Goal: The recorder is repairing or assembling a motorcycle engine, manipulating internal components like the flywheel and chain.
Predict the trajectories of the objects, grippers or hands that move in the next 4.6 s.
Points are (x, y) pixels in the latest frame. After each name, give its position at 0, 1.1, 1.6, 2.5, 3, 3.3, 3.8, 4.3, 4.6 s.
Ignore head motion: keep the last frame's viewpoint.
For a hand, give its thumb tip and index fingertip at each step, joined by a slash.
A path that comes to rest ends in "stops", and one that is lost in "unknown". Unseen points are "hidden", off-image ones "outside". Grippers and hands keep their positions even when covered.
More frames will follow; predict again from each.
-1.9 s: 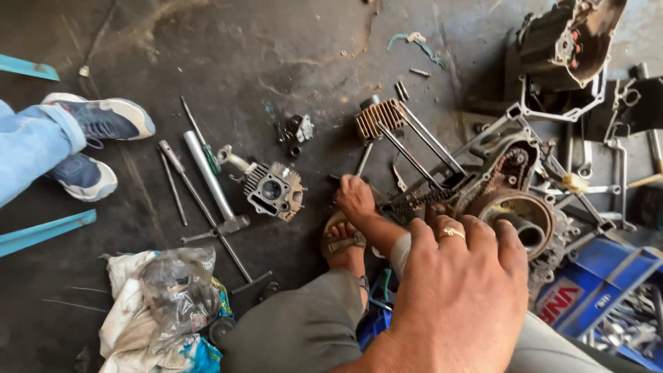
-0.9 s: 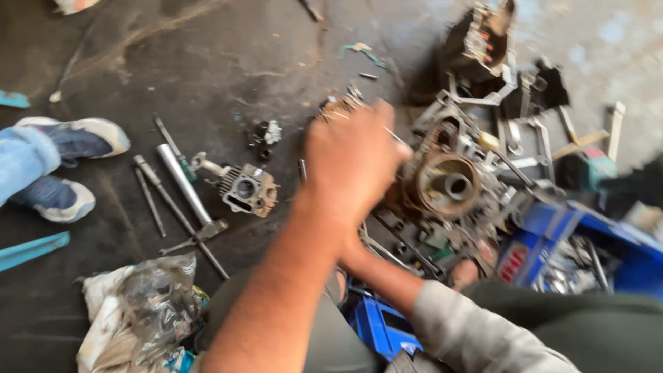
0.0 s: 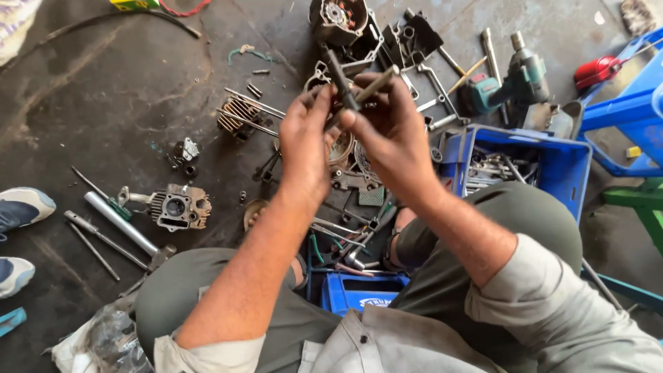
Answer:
T-handle flywheel puller: (350, 97) (353, 132) (357, 130) (346, 131) (339, 134) (345, 124) (350, 129) (347, 137) (342, 133)
left hand: (321, 92)/(328, 92) (225, 83)/(211, 74) (228, 81)/(212, 73) (229, 80)/(214, 71) (230, 81)/(215, 68) (226, 81)/(211, 71) (225, 81)/(210, 72) (230, 80)/(217, 73) (236, 79)/(224, 71)
right hand: (349, 115)/(356, 85) (330, 143)/(327, 135) (344, 148)/(323, 115) (314, 134)/(354, 135) (299, 181)/(311, 159) (315, 135)/(341, 120) (319, 146)/(349, 141) (302, 161)/(323, 157) (297, 146)/(314, 121)

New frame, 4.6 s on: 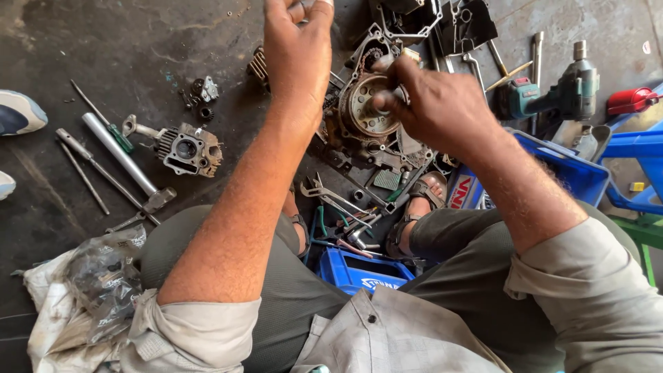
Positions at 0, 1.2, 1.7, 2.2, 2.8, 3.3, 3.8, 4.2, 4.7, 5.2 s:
right hand: (372, 93)/(391, 71) (384, 90)/(409, 58) (381, 97)/(415, 85) (371, 111)/(399, 103) (375, 87)/(410, 67) (372, 106)/(414, 102) (368, 106)/(395, 111) (364, 117)/(389, 119) (372, 100)/(384, 68) (367, 99)/(396, 82)

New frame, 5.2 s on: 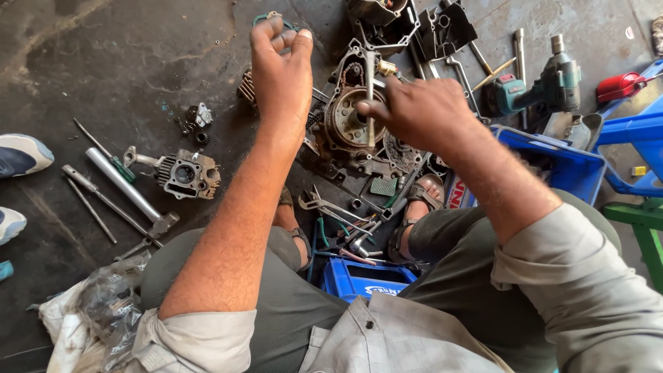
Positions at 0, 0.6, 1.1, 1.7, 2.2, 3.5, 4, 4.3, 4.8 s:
T-handle flywheel puller: (369, 108) (355, 125) (368, 115) (371, 111) (373, 111) (377, 114) (376, 107) (369, 106) (359, 108)
left hand: (304, 32)/(279, 19) (301, 31)/(277, 19) (308, 40)/(285, 26) (346, 135)/(341, 126) (358, 124)/(357, 124) (368, 119)/(347, 106) (369, 110)/(355, 98) (361, 123)/(352, 94) (365, 99)/(340, 106)
right hand: (348, 112)/(377, 94) (348, 125)/(355, 103) (360, 131)/(390, 102) (390, 111)/(388, 100) (390, 116)/(406, 100) (382, 123)/(396, 117) (379, 118)/(397, 109) (428, 150)/(439, 105) outside/(659, 212)

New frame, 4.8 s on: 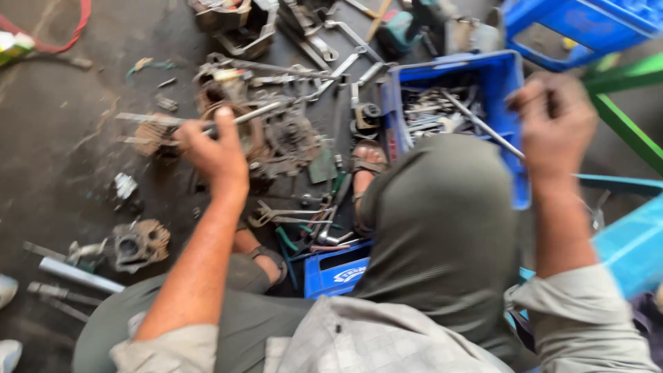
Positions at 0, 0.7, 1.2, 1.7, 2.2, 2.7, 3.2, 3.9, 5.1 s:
T-handle flywheel puller: (230, 121) (230, 107) (234, 130) stops
steel-handled hammer: (91, 279) (91, 279) (91, 279) (91, 279) (91, 279) (91, 279) (91, 279) (112, 291) (189, 201)
left hand: (226, 112)/(209, 129) (222, 97)/(209, 106) (226, 165)/(191, 129) (238, 222)/(221, 192) (227, 233)/(205, 204) (279, 248)/(259, 242) (242, 258)/(216, 209) (150, 301)/(139, 316) (128, 261)/(102, 263)
right hand: (532, 84)/(525, 94) (429, 223)/(437, 215) (430, 222)/(439, 215) (544, 95)/(550, 98) (404, 186)/(400, 155) (385, 174)/(380, 148) (398, 164)/(389, 156) (366, 149)/(374, 128) (245, 233)/(218, 186)

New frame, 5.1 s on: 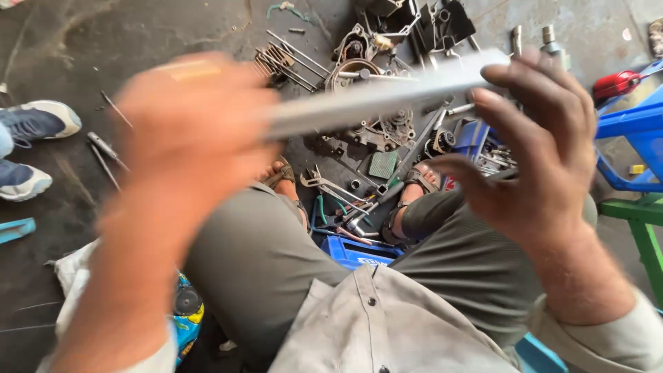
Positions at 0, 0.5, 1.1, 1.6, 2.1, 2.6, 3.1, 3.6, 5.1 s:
T-handle flywheel puller: (363, 77) (363, 77) (363, 77) (355, 105) (353, 106) (359, 103) (346, 82) (346, 92) (324, 54)
steel-handled hammer: (337, 109) (517, 139) (492, 107) (501, 138) (468, 161) (448, 195) (416, 174) (422, 193) (454, 146)
engine crankcase with flywheel: (365, 98) (365, 98) (354, 90) (356, 95) (352, 98) (361, 103) (347, 97) (348, 98) (356, 81)
left hand: (267, 131)/(258, 118) (360, 47)/(334, 51) (318, 30)/(334, 36) (324, 25)/(327, 23) (335, 22)/(325, 21) (360, 23)/(341, 12) (356, 27)/(338, 40) (351, 35)/(333, 44) (355, 58)/(334, 45)
right hand: (437, 143)/(493, 80) (480, 142)/(503, 115) (452, 103)/(453, 90) (475, 81)/(486, 74) (439, 160)/(450, 140) (425, 184)/(429, 192) (401, 174)/(400, 177) (407, 190)/(402, 202) (457, 110)/(436, 128)

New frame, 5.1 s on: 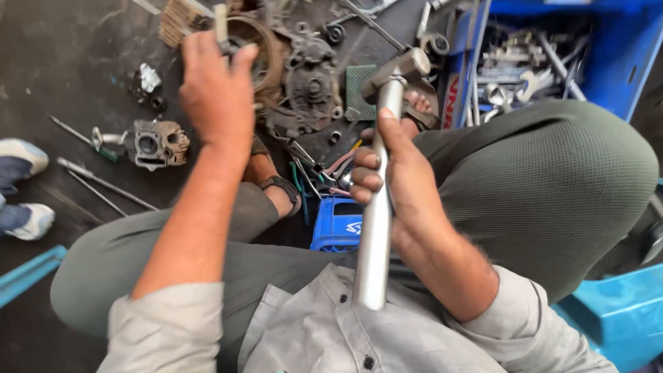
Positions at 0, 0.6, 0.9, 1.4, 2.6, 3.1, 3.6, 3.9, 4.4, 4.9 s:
T-handle flywheel puller: (226, 44) (194, 81) (194, 89) (208, 90) (243, 81) (248, 75) (260, 101) (262, 105) (269, 103) (255, 107)
steel-handled hammer: (382, 176) (445, 136) (433, 130) (417, 168) (376, 172) (383, 176) (397, 192) (427, 163) (449, 143) (403, 184)
engine crankcase with flywheel: (278, 67) (281, 55) (279, 54) (277, 64) (282, 78) (283, 87) (279, 117) (280, 120) (282, 116) (267, 123)
left hand: (255, 49)/(221, 40) (234, 70)/(216, 57) (230, 72)/(214, 61) (179, 70)/(205, 70) (248, 72)/(226, 55) (259, 68)/(241, 65) (242, 93)/(246, 90) (250, 99)/(252, 95) (256, 95)/(257, 87) (241, 100)/(245, 93)
right hand: (389, 112)/(371, 134) (457, 108)/(426, 120) (440, 107)/(411, 122) (429, 116)/(402, 135) (379, 125)/(350, 143) (375, 139)/(356, 149) (377, 180)/(373, 172) (387, 141)/(392, 141) (430, 109)/(437, 104) (405, 162)/(411, 156)

